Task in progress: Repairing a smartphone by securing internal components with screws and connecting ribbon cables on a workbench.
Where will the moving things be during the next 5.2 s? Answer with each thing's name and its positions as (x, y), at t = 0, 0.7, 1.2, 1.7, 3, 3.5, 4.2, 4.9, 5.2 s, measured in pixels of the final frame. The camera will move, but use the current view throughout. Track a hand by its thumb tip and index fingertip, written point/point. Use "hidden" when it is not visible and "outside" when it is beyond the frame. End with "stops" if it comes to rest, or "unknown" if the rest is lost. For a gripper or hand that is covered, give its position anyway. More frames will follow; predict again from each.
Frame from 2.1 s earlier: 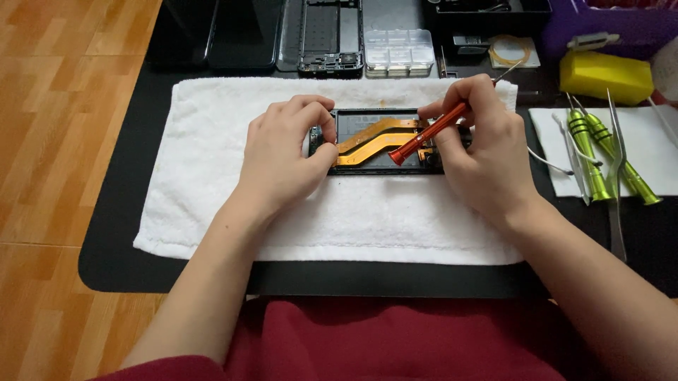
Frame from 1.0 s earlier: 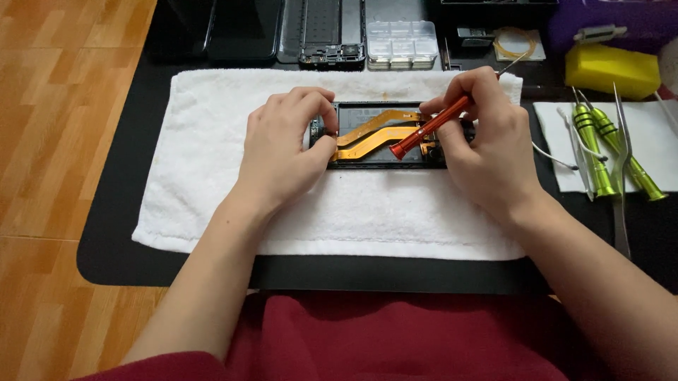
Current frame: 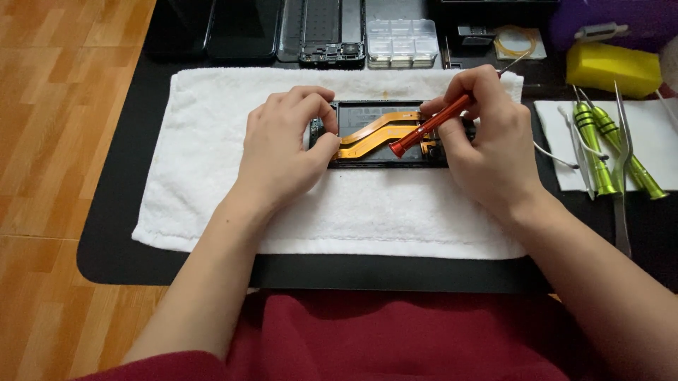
left hand: (327, 141)/(333, 137) (324, 144)/(330, 126) (324, 143)/(334, 121) (321, 139)/(346, 127) (324, 138)/(335, 139) (326, 139)/(335, 142) (326, 138)/(336, 141) (319, 142)/(335, 137) (321, 143)/(354, 104)

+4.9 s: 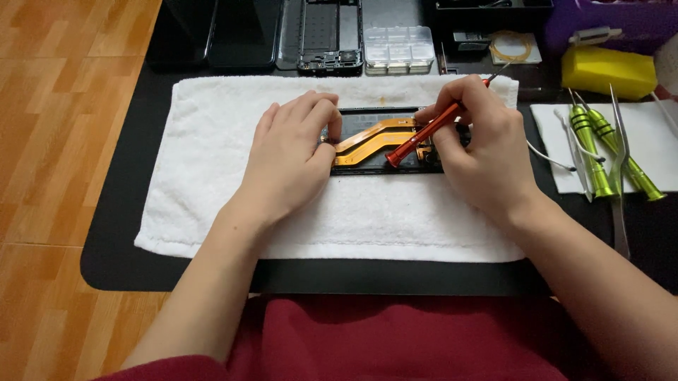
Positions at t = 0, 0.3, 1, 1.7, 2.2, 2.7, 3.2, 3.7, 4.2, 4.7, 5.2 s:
red precision screwdriver: (433, 126) (434, 125) (436, 125) (434, 124) (432, 124) (419, 103) (415, 113) (414, 119) stops
left hand: (317, 148)/(333, 143) (319, 149)/(351, 111) (325, 143)/(350, 108) (319, 148)/(344, 102) (320, 150)/(350, 97) (294, 141)/(323, 90) (318, 140)/(334, 99) (317, 143)/(343, 103) (320, 146)/(346, 106) (320, 152)/(353, 109) (322, 153)/(354, 113)
right hand: (440, 121)/(439, 113) (440, 122)/(440, 113) (442, 122)/(441, 114) (440, 122)/(437, 111) (439, 122)/(438, 114) (414, 115)/(425, 96) (415, 116)/(423, 101) (415, 120)/(423, 104) (416, 122)/(420, 106) stops

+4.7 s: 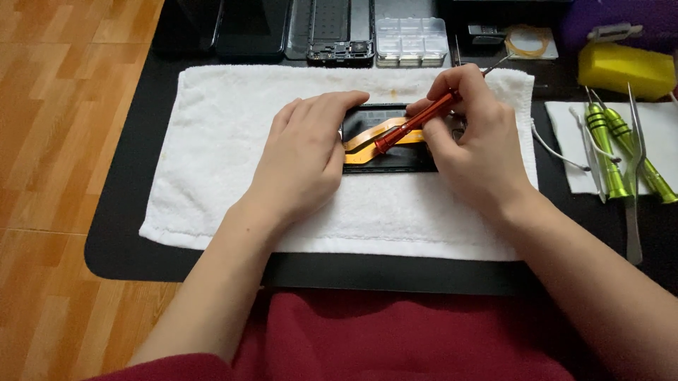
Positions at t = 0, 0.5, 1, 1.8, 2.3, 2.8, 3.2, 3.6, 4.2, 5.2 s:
red precision screwdriver: (426, 114) (426, 115) (426, 115) (487, 117) (421, 170) (402, 182) (401, 184) (399, 188) (400, 189) (407, 188)
left hand: (330, 145)/(365, 102) (332, 147)/(367, 106) (331, 147)/(368, 110) (329, 142)/(366, 94) (316, 130)/(346, 84) (325, 134)/(349, 89) (324, 137)/(354, 94) (328, 139)/(358, 97) (329, 140)/(360, 101) (332, 144)/(361, 106)
right hand: (433, 118)/(433, 99) (432, 117)/(434, 102) (433, 118)/(434, 105) (458, 80)/(452, 88) (375, 148)/(396, 144) (364, 166)/(383, 164) (362, 166)/(384, 167) (361, 168)/(383, 171) (362, 168)/(382, 170) (365, 165)/(383, 166)

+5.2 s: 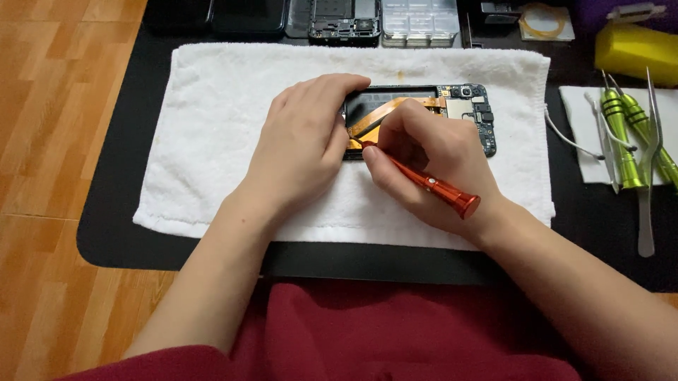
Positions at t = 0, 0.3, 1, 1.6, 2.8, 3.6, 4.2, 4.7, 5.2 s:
left hand: (334, 128)/(366, 88) (333, 127)/(365, 91) (333, 124)/(365, 92) (336, 124)/(367, 93) (335, 126)/(368, 100) stops

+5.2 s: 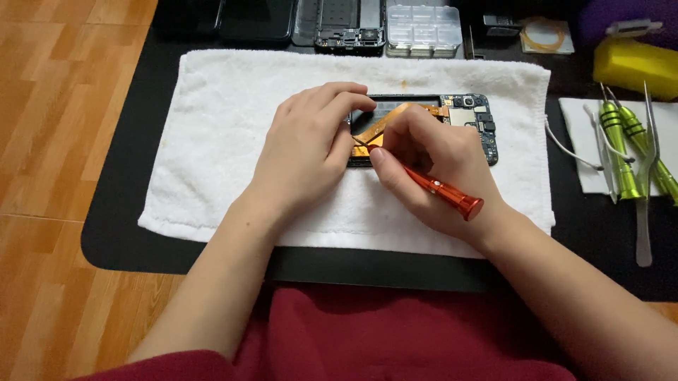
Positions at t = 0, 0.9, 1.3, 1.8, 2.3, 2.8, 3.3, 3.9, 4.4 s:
red precision screwdriver: (418, 178) (419, 177) (418, 176) (423, 176) (418, 179) (433, 174) (437, 175) (439, 175) (431, 175)
left hand: (340, 131)/(371, 112) (338, 131)/(369, 103) (339, 132)/(369, 95) (337, 132)/(367, 94) (329, 127)/(363, 90) (345, 133)/(368, 93) (344, 142)/(383, 100) (339, 135)/(375, 92) (338, 137)/(374, 92)
right hand: (376, 155)/(392, 154) (376, 152)/(401, 162) (377, 154)/(402, 164) (378, 152)/(401, 161) (376, 155)/(401, 165) (387, 145)/(415, 157) (391, 146)/(414, 155) (390, 144)/(413, 156) (385, 150)/(407, 159)

